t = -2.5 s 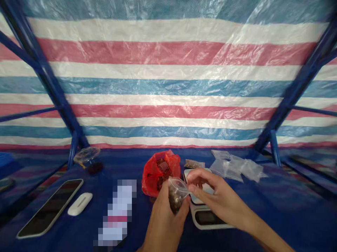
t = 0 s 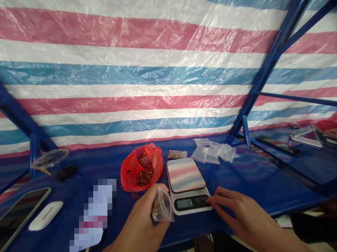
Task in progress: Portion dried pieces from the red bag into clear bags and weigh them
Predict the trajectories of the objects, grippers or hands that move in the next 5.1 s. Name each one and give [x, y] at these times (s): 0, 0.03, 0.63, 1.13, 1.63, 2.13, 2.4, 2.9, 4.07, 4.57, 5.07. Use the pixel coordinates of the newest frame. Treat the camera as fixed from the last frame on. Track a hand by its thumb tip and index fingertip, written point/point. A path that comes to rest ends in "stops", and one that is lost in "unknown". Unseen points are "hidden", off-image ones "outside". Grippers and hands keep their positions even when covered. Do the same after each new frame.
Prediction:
small clear zip bag of dried pieces: [161, 206] [162, 206] [170, 207] [166, 193] [172, 187] [190, 163] [183, 171] stops
left hand: [164, 214]/[169, 202] [166, 214]/[170, 203] [175, 212]/[178, 202] [172, 194]/[165, 177] [178, 190]/[170, 171] [177, 193]/[177, 176] [175, 195]/[176, 177] [174, 194]/[177, 178] unknown
right hand: [213, 204]/[204, 201] [214, 205]/[204, 202] [219, 204]/[205, 198] [216, 198]/[205, 191] [181, 184]/[179, 187] [197, 166]/[195, 167] [191, 180]/[189, 180] [203, 172]/[198, 171] [208, 170]/[202, 169] [207, 169]/[201, 169] [193, 185]/[185, 178]

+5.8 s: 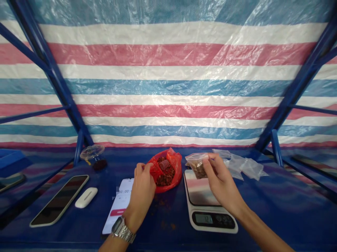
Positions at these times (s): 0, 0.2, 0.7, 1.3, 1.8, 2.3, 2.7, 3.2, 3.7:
small clear zip bag of dried pieces: [198, 166] [165, 160] [164, 168] [166, 168] [167, 169] [167, 170] [170, 170] [178, 168] [176, 169]
left hand: [147, 175]/[154, 165] [143, 176]/[151, 165] [143, 177]/[152, 165] [141, 179]/[151, 166] [152, 174]/[160, 164] [159, 177]/[164, 165] [160, 175]/[169, 166] [165, 171]/[168, 168] [166, 168]/[168, 164]
right hand: [202, 160]/[198, 161] [169, 155]/[168, 154] [171, 174]/[165, 167] [172, 170]/[166, 166] [173, 170]/[167, 163] [173, 170]/[167, 165] [174, 170]/[167, 165] [178, 167]/[179, 164] [177, 173]/[176, 168]

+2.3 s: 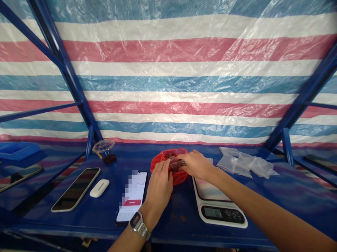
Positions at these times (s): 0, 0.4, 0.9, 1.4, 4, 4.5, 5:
small clear zip bag of dried pieces: [176, 165] [179, 164] [188, 162] [185, 163] [218, 185] [183, 178] [164, 176]
left hand: [169, 171]/[173, 160] [170, 169]/[178, 161] [175, 165]/[177, 162] [176, 162]/[178, 158] unknown
right hand: [182, 165]/[176, 160] [182, 165]/[176, 161] [189, 162]/[189, 159] [188, 167]/[186, 163] [221, 172]/[216, 168] [193, 173]/[189, 172] [178, 162]/[173, 161]

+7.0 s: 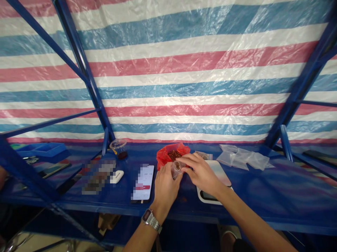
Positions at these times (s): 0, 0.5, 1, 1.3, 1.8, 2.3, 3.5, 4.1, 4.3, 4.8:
small clear zip bag of dried pieces: [175, 172] [175, 170] [170, 168] [168, 167] [189, 166] [214, 172] [214, 172] [178, 167] [161, 165] [164, 167]
small clear scoop cup: [178, 165] [178, 162] [174, 156] [175, 157] [176, 159] [177, 160] [177, 160] [173, 159] stops
left hand: [181, 170]/[177, 168] [180, 170]/[176, 166] [175, 166]/[172, 165] [173, 163]/[169, 163] [194, 179]/[183, 160] [196, 181]/[192, 166] [196, 181]/[202, 177] [188, 170]/[181, 160] [168, 163]/[165, 159] unknown
right hand: [184, 167]/[176, 160] [189, 169]/[171, 163] [177, 157]/[172, 148] [177, 162]/[173, 164] [198, 157]/[196, 160] [219, 160]/[217, 159] [219, 160]/[218, 163] [179, 165]/[177, 171] [174, 156]/[172, 159] [176, 166]/[167, 167]

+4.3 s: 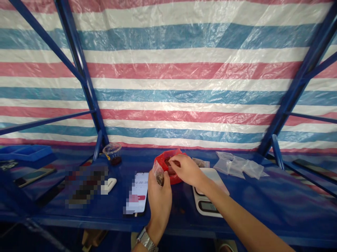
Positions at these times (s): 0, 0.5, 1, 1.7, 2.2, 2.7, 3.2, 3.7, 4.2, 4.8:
small clear zip bag of dried pieces: [158, 174] [161, 176] [164, 178] [164, 176] [185, 185] [208, 182] [208, 182] [208, 182] [189, 184] [159, 179]
right hand: [172, 163]/[170, 167] [173, 174]/[164, 175] [176, 168]/[172, 166] [175, 167]/[171, 164] [188, 178]/[187, 177] [215, 163]/[213, 164] [215, 167]/[213, 169] [213, 168]/[212, 170] [188, 176]/[187, 181] [174, 173]/[167, 171]

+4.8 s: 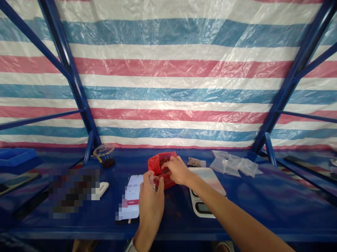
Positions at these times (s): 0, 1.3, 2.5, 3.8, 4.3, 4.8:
small clear zip bag of dried pieces: [154, 181] [162, 181] [210, 176] hidden [208, 179] [208, 179]
red plastic bag of dried pieces: [163, 169] [163, 169] [163, 169] [165, 171] [171, 165] [171, 164]
small clear scoop cup: hidden [169, 165] hidden [177, 164] [177, 164] hidden
left hand: [160, 177]/[155, 173] [166, 176]/[164, 174] [187, 186]/[180, 168] [156, 178]/[152, 178] [157, 178]/[155, 166] [186, 195]/[192, 179]
right hand: [169, 174]/[162, 172] [171, 169]/[163, 163] [212, 168]/[204, 170] [179, 165]/[176, 165] [194, 158]/[182, 156] [208, 174]/[206, 162]

